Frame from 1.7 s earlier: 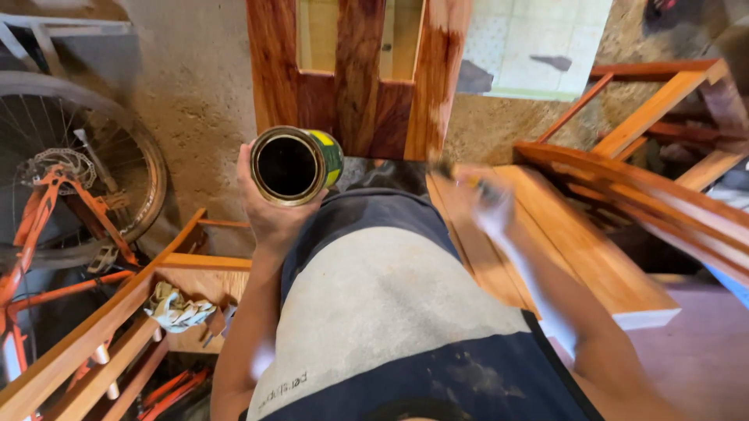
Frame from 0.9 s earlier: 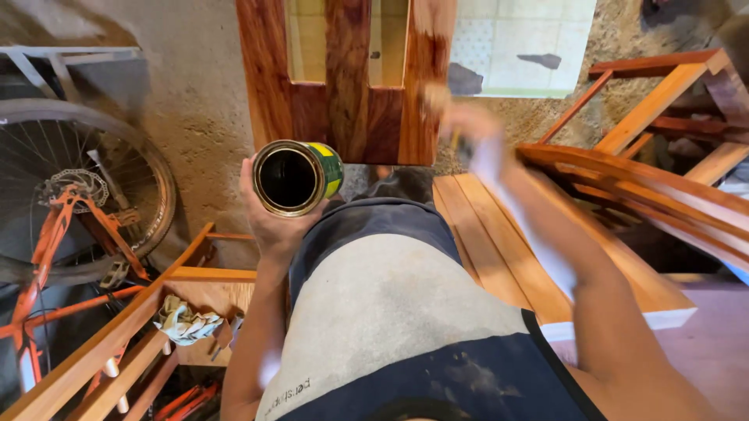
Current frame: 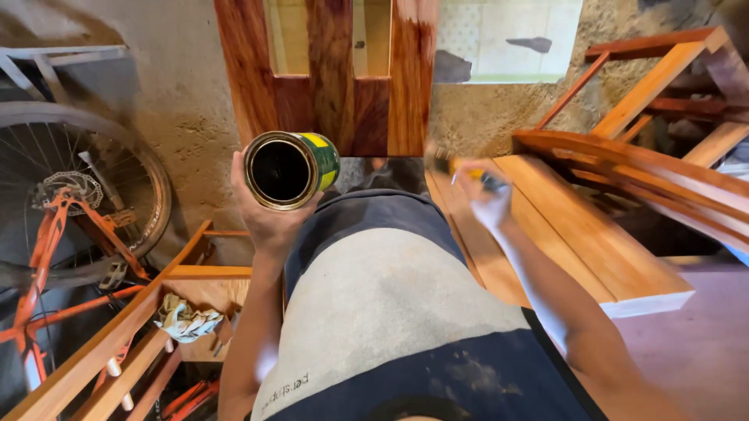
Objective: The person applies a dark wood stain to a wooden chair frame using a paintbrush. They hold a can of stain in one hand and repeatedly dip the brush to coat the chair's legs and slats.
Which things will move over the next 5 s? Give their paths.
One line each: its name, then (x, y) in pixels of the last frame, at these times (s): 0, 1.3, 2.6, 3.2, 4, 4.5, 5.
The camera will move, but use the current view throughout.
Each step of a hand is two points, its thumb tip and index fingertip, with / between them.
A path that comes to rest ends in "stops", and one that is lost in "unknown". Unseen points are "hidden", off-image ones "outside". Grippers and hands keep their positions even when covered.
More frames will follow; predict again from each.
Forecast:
green and yellow stain can: (290, 170) (305, 161) (414, 93) (380, 109) (377, 164) (372, 161) (369, 175)
paintbrush with yellow and black handle: (465, 171) (450, 75) (458, 92) outside outside (466, 24) outside
left hand: (324, 192)/(240, 153) (336, 187)/(254, 146) (441, 126)/(376, 62) (422, 116)/(339, 100) (413, 167)/(326, 195) (408, 166)/(323, 192) (400, 175)/(322, 207)
right hand: (456, 173)/(460, 170) (443, 71)/(449, 70) (442, 89)/(445, 84) outside outside (471, 36)/(465, 32) outside

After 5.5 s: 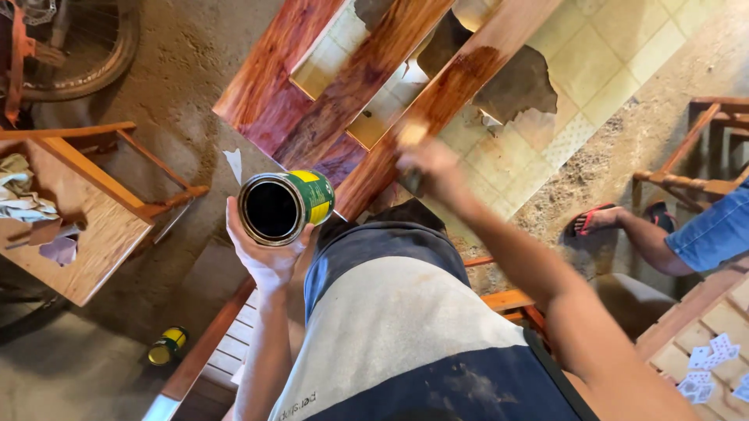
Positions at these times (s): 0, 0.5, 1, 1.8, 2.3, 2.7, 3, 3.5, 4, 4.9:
green and yellow stain can: (286, 206) (290, 207) (291, 209) (392, 192) (443, 174) (437, 166) (427, 164) (412, 157) (367, 165) (372, 146)
paintbrush with yellow and black handle: (411, 152) (435, 104) (410, 114) (502, 109) (459, 166) (489, 163) (497, 173) (547, 121) (623, 1) (591, 30)
left hand: (312, 226)/(231, 202) (315, 227)/(235, 202) (317, 229)/(237, 204) (414, 226)/(376, 164) (451, 208)/(426, 141) (454, 201)/(416, 128) (444, 201)/(401, 131) (425, 190)/(392, 124) (385, 193)/(320, 143) (392, 175)/(320, 126)
right hand: (399, 170)/(398, 161) (433, 97)/(423, 105) (434, 87)/(429, 93) (495, 110)/(502, 93) (442, 173)/(444, 164) (480, 165)/(488, 153) (488, 170)/(502, 166) (560, 114)/(562, 114) outside (578, 25)/(579, 28)

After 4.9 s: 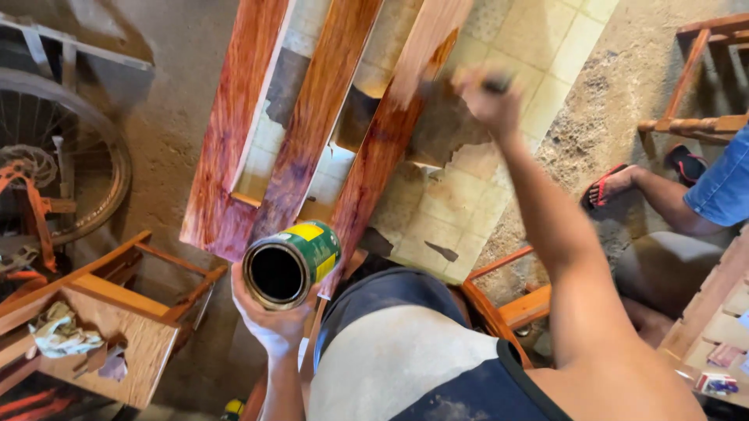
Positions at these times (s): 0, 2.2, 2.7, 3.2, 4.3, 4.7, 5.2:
green and yellow stain can: (290, 265) (288, 272) (290, 270) (305, 255) (365, 239) (352, 239) (349, 238)
paintbrush with yellow and black handle: (474, 81) hidden hidden hidden (352, 240) (351, 236) (384, 251)
left hand: (317, 284)/(235, 269) (322, 288)/(235, 279) (322, 287)/(237, 276) (337, 276)/(253, 255) (389, 264)/(333, 215) (384, 265)/(315, 217) (380, 259)/(313, 220)

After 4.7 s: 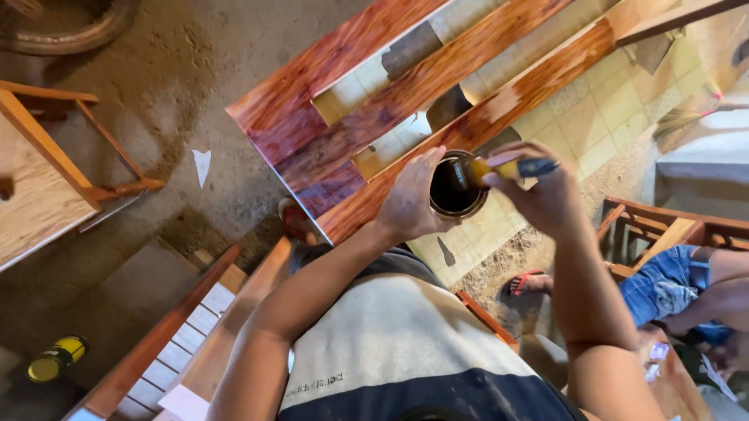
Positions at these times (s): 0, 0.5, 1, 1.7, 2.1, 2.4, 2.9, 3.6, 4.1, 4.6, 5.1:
green and yellow stain can: (456, 186) (457, 182) (407, 172) (368, 179) (372, 179) (372, 180) (371, 181) (372, 185) (339, 189) (275, 148) (233, 123)
paintbrush with yellow and black handle: (501, 171) (535, 190) (549, 135) (611, 75) (606, 74) (542, 108) (605, 51) (543, 91) (587, 103) (410, 200) (428, 183)
left hand: (460, 223)/(446, 148) (466, 215)/(441, 151) (422, 206)/(390, 142) (388, 209)/(326, 157) (392, 209)/(327, 160) (395, 209)/(328, 160) (393, 209)/(327, 163) (393, 212)/(321, 167) (361, 219)/(292, 169) (293, 180)/(227, 114) (245, 152)/(184, 82)
right hand: (477, 180)/(484, 172) (525, 186)/(533, 184) (545, 132)/(549, 129) (610, 71)/(616, 74) (607, 77)/(604, 79) (559, 92)/(550, 100) (588, 62)/(580, 66) (530, 105)/(526, 113) (560, 111)/(558, 106) (417, 202)/(416, 197) (426, 183)/(424, 182)

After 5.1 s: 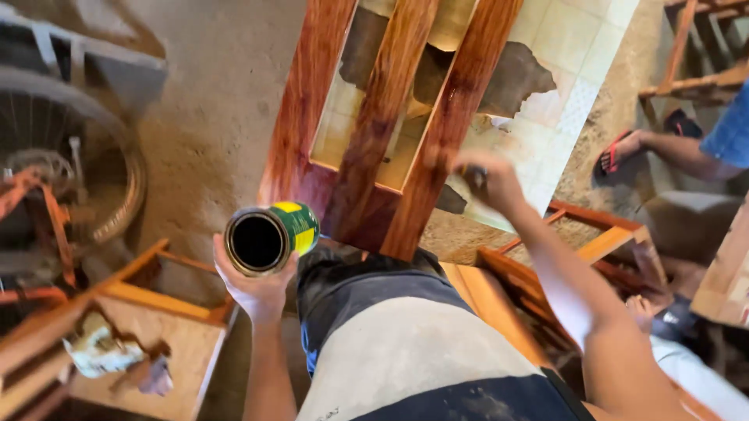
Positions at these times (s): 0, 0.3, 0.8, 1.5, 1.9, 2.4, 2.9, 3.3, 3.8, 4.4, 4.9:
green and yellow stain can: (270, 237) (217, 218) (76, 222) outside outside outside outside outside outside outside outside
paintbrush with yellow and black handle: (459, 167) (415, 236) (208, 208) (100, 6) outside outside outside outside outside outside outside
left hand: (294, 253)/(217, 237) (242, 233)/(170, 198) (99, 249)/(6, 196) outside outside outside outside outside outside outside outside
right hand: (456, 169)/(454, 170) (408, 236)/(411, 228) (206, 214)/(210, 205) (93, 10)/(97, 6) outside outside outside outside outside outside outside

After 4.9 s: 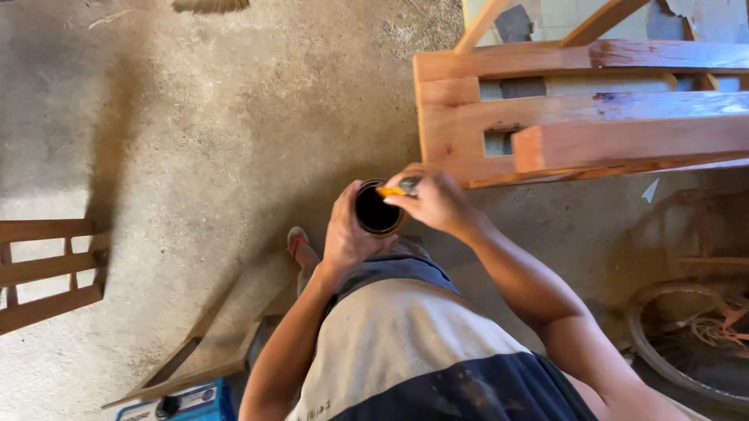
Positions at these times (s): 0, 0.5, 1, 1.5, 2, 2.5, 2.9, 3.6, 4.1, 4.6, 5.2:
green and yellow stain can: (378, 208) (344, 176) (337, 167) (353, 153) (312, 55) outside outside outside outside outside outside
paintbrush with yellow and black handle: (396, 189) (381, 156) (379, 155) (393, 140) (447, 110) (458, 89) (450, 66) (431, 78) (433, 55) (433, 44) (421, 48)
left hand: (395, 235)/(356, 185) (350, 217)/(326, 142) (339, 208)/(324, 130) (345, 198)/(349, 116) (317, 90)/(296, 15) (284, 25)/outside outside outside outside stops
right hand: (386, 201)/(386, 187) (371, 158)/(379, 155) (376, 151)/(382, 152) (390, 134)/(397, 132) (459, 103)/(459, 116) (457, 83)/(463, 84) (454, 53)/(452, 58) (431, 70)/(429, 79) (430, 54)/(433, 56) (422, 46)/(425, 39) (419, 42)/(420, 35)

